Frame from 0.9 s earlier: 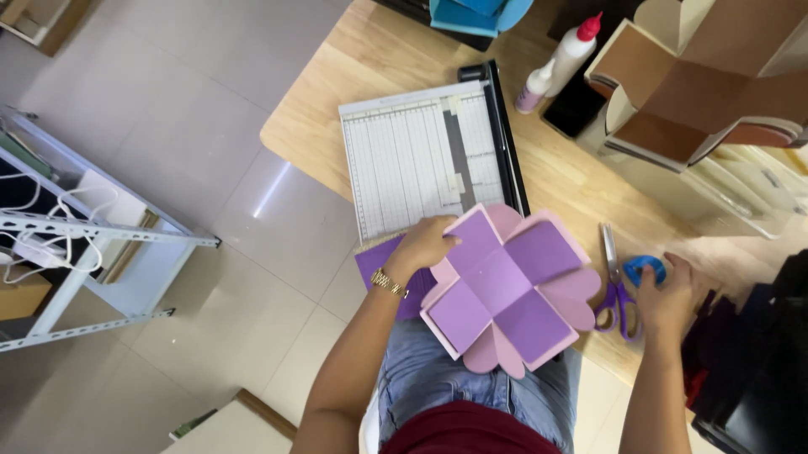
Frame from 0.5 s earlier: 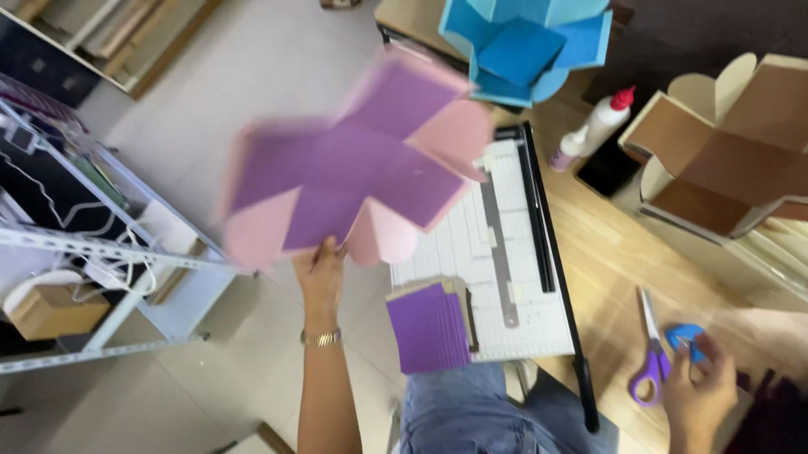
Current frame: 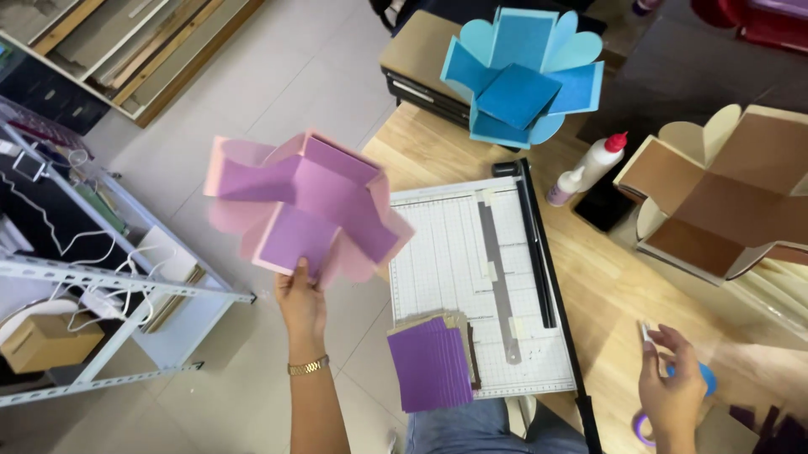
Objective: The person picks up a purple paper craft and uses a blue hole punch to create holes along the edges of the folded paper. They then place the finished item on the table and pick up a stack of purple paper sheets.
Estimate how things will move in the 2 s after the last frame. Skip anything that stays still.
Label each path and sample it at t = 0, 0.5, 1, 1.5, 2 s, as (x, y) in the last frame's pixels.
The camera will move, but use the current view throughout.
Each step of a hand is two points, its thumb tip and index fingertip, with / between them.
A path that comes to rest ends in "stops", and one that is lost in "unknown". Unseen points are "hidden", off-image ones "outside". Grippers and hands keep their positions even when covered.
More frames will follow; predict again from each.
purple and pink paper explosion box: (324, 192) (628, 224) (700, 201) stops
left hand: (305, 262)/(297, 253) (557, 206)/(561, 194) (626, 149)/(616, 147) (409, 290)/(367, 266) (421, 352)/(398, 338)
right hand: (653, 344)/(664, 327) (658, 362)/(667, 344) (673, 366)/(676, 353) (603, 335)/(600, 319) (550, 365)/(548, 345)

